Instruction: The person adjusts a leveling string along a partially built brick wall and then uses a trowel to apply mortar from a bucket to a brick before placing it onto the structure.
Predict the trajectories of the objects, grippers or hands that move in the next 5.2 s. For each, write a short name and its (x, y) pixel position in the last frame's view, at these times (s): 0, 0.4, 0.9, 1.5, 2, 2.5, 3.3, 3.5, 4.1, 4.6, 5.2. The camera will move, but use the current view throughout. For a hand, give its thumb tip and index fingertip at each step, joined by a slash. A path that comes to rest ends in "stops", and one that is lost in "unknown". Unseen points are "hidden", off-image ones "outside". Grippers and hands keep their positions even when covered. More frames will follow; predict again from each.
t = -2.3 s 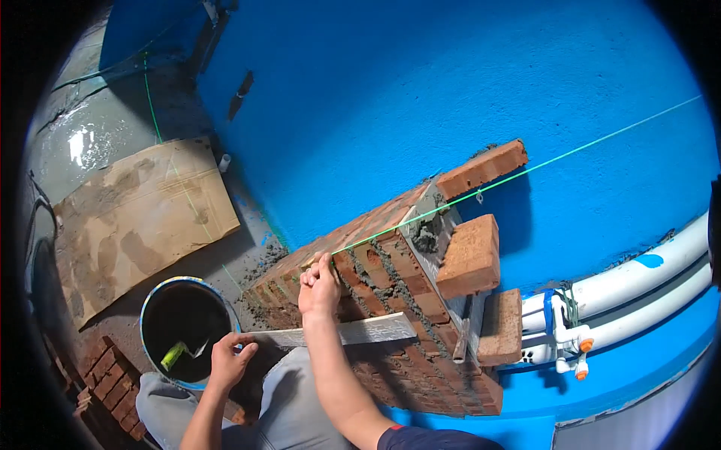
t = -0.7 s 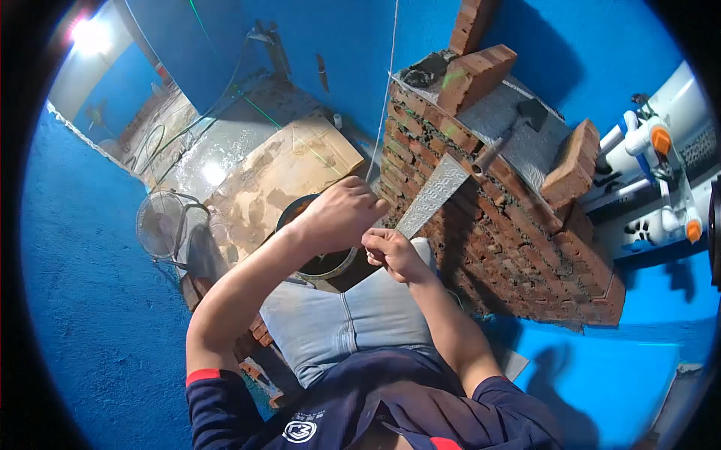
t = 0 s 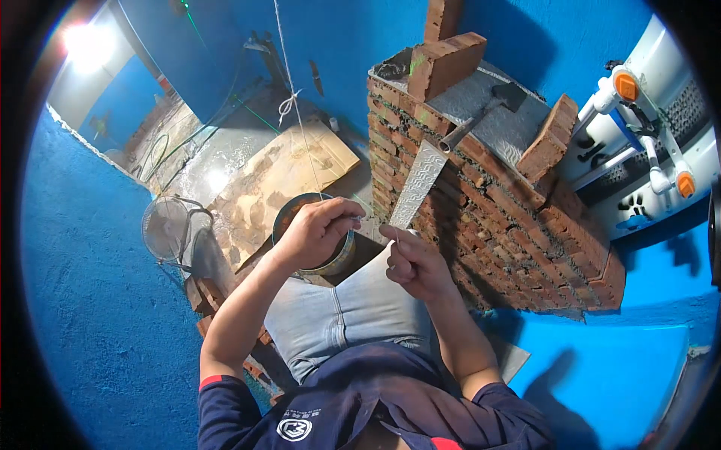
white leveling string: (294, 98) (296, 108) (309, 104) (292, 110) (306, 108) (306, 110) (321, 97) (343, 88) (317, 102) (347, 90) (396, 128)
small metal nail with blue washer: (360, 218) (364, 210) (368, 198) (347, 201) (349, 205) (356, 207) (343, 217) (345, 222) (341, 216) (333, 216) (353, 228)
left hand: (351, 223)/(359, 215) (352, 224)/(362, 215) (362, 210)/(369, 201) (347, 206)/(346, 203) (350, 212)/(347, 205) (353, 213)/(352, 208) (339, 223)/(334, 214) (340, 230)/(336, 221) (343, 220)/(333, 218) (335, 221)/(324, 217) (348, 229)/(342, 225)
right hand: (404, 244)/(380, 229) (401, 239)/(396, 206) (378, 231)/(382, 180) (359, 237)/(359, 186) (371, 226)/(362, 195) (368, 229)/(361, 193) (375, 228)/(370, 223) (372, 233)/(364, 233) (379, 228)/(353, 228) (397, 231)/(372, 201) (367, 234)/(361, 203)

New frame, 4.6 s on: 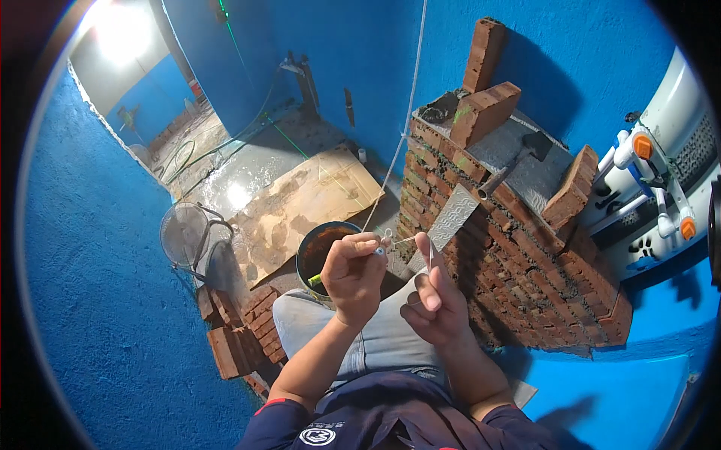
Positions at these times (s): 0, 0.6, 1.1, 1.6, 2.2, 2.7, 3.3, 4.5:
white leveling string: (404, 134) (446, 175) (408, 134) (355, 140) (329, 147) (363, 150) (347, 148) (418, 143)
small metal nail with blue washer: (381, 250) (399, 263) (386, 252) (379, 253) (382, 249) (395, 240) (364, 224) (385, 246)
left hand: (382, 254)/(373, 250) (393, 263)/(390, 259) (385, 259)/(378, 251) (372, 255)/(369, 249) (374, 251)/(377, 243) (390, 250)/(393, 241) (366, 236)/(371, 234) (381, 253)/(383, 244)
right hand: (439, 269)/(418, 239) (411, 269)/(407, 241) (431, 264)/(415, 253) (461, 285)/(470, 260) (421, 272)/(400, 244) (396, 267)/(402, 217) (400, 262)/(397, 249) (402, 263)/(396, 240)

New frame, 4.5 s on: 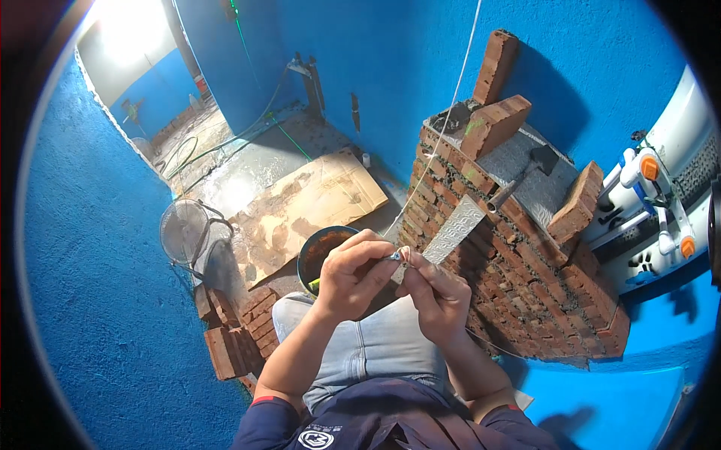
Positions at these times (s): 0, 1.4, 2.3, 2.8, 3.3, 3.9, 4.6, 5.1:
white leveling string: (434, 155) (427, 131) (433, 145) (425, 132) (412, 156) (419, 148) (415, 133) (401, 141)
small metal nail with blue washer: (397, 256) (414, 247) (413, 255) (427, 256) (425, 258) (416, 257) (418, 257) (423, 261)
left hand: (392, 264)/(394, 255) (412, 259)/(414, 256) (411, 264)/(411, 262) (411, 265)/(409, 265) (410, 266)/(410, 261) (399, 261)/(402, 258) (408, 270)/(414, 264) (406, 269)/(412, 261)
right hand: (412, 274)/(407, 251) (430, 264)/(427, 248) (431, 259)/(432, 235) (442, 267)/(443, 253) (432, 273)/(437, 260) (425, 272)/(429, 260) (423, 271)/(424, 257) (425, 274)/(432, 264)

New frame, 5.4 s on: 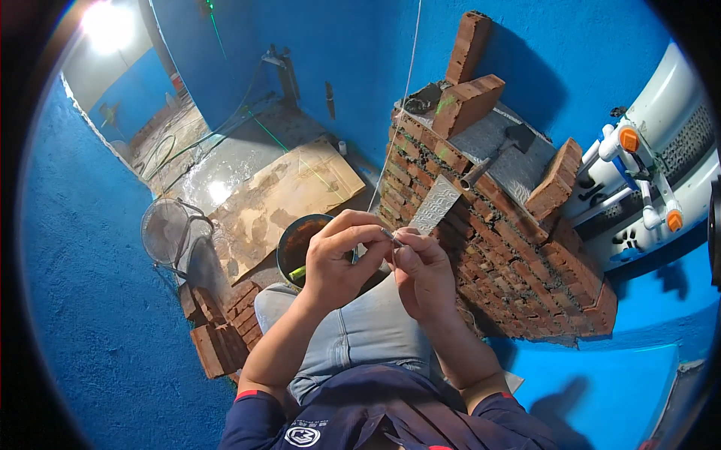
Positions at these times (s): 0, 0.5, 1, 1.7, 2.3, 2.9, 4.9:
white leveling string: (401, 112) (378, 130) (365, 142) (340, 116) (408, 83) (434, 67) (450, 63)
small metal nail with blue washer: (394, 240) (398, 237) (413, 223) (382, 224) (381, 193) (380, 173) hidden
left hand: (382, 247)/(385, 237) (388, 253)/(392, 244) (383, 254)/(387, 245) (361, 246)/(369, 237) (379, 195)/(378, 188) (378, 171)/(380, 168) (387, 164)/(393, 160)
right hand: (403, 255)/(402, 238) (406, 250)/(404, 233) (420, 235)/(419, 224) (388, 229)/(392, 225) (378, 195)/(380, 195) (381, 181)/(381, 172) (401, 268)/(403, 260)

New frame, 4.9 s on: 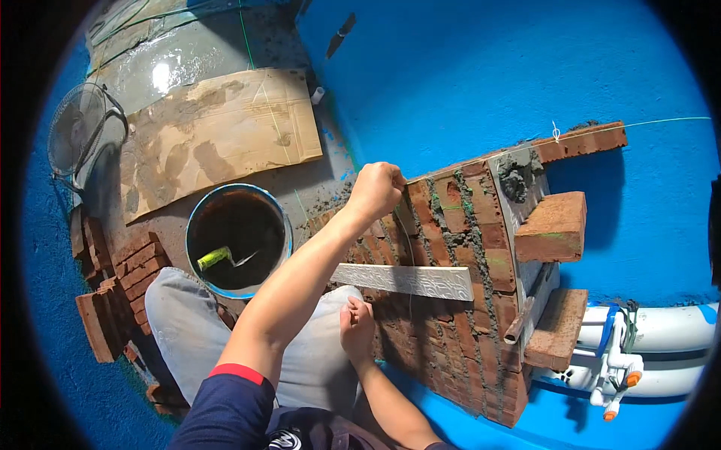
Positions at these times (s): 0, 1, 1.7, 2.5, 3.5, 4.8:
white leveling string: (557, 138) (562, 141) (544, 134) (600, 222) (564, 325) (589, 332)
small metal nail with blue washer: hidden hidden (362, 222) (417, 394) (431, 416) (432, 422)
left hand: (392, 185)/(400, 183) (406, 189)/(406, 183) (363, 224)/(366, 219) (413, 401)/(415, 386) (418, 432)/(419, 420) (410, 430)/(422, 429)
right hand: (345, 309)/(350, 300) (342, 306)/(346, 299) (380, 292)/(379, 284) (434, 403)/(428, 393) (443, 420)/(440, 415) (434, 429)/(425, 426)

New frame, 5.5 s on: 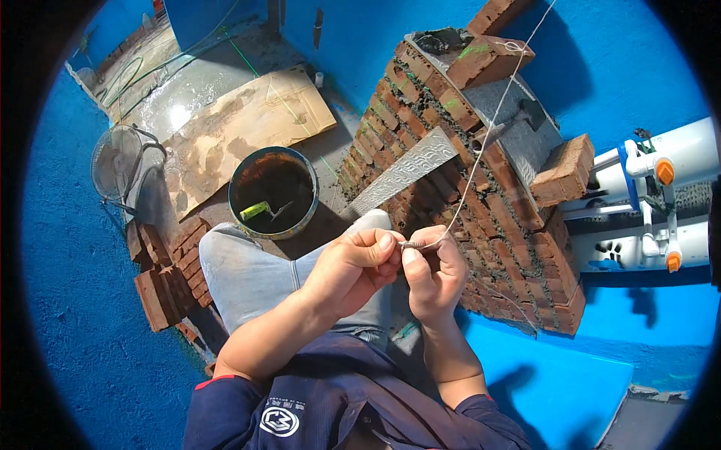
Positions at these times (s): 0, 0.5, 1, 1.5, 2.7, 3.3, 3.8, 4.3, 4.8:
white leveling string: (511, 79) (518, 84) (509, 78) (524, 89) (488, 66) (507, 81) (506, 77) (507, 77) (541, 104)
small metal nail with blue washer: (409, 244) (411, 243) (412, 239) (410, 238) (400, 224) (405, 225) stops
left hand: (390, 235)/(400, 243) (395, 233)/(401, 237) (397, 226)/(395, 243) (396, 223)/(396, 241) (383, 212)/(389, 236) (386, 211)/(391, 239) (392, 218)/(396, 237) (393, 230)/(394, 227) (391, 230)/(399, 230)
right hand: (412, 252)/(414, 250) (413, 245)/(410, 247) (413, 242)/(409, 245) (416, 244)/(414, 247) (406, 231)/(405, 221) (398, 232)/(403, 220) (404, 238)/(407, 222) (409, 234)/(409, 227) (410, 235)/(409, 228)

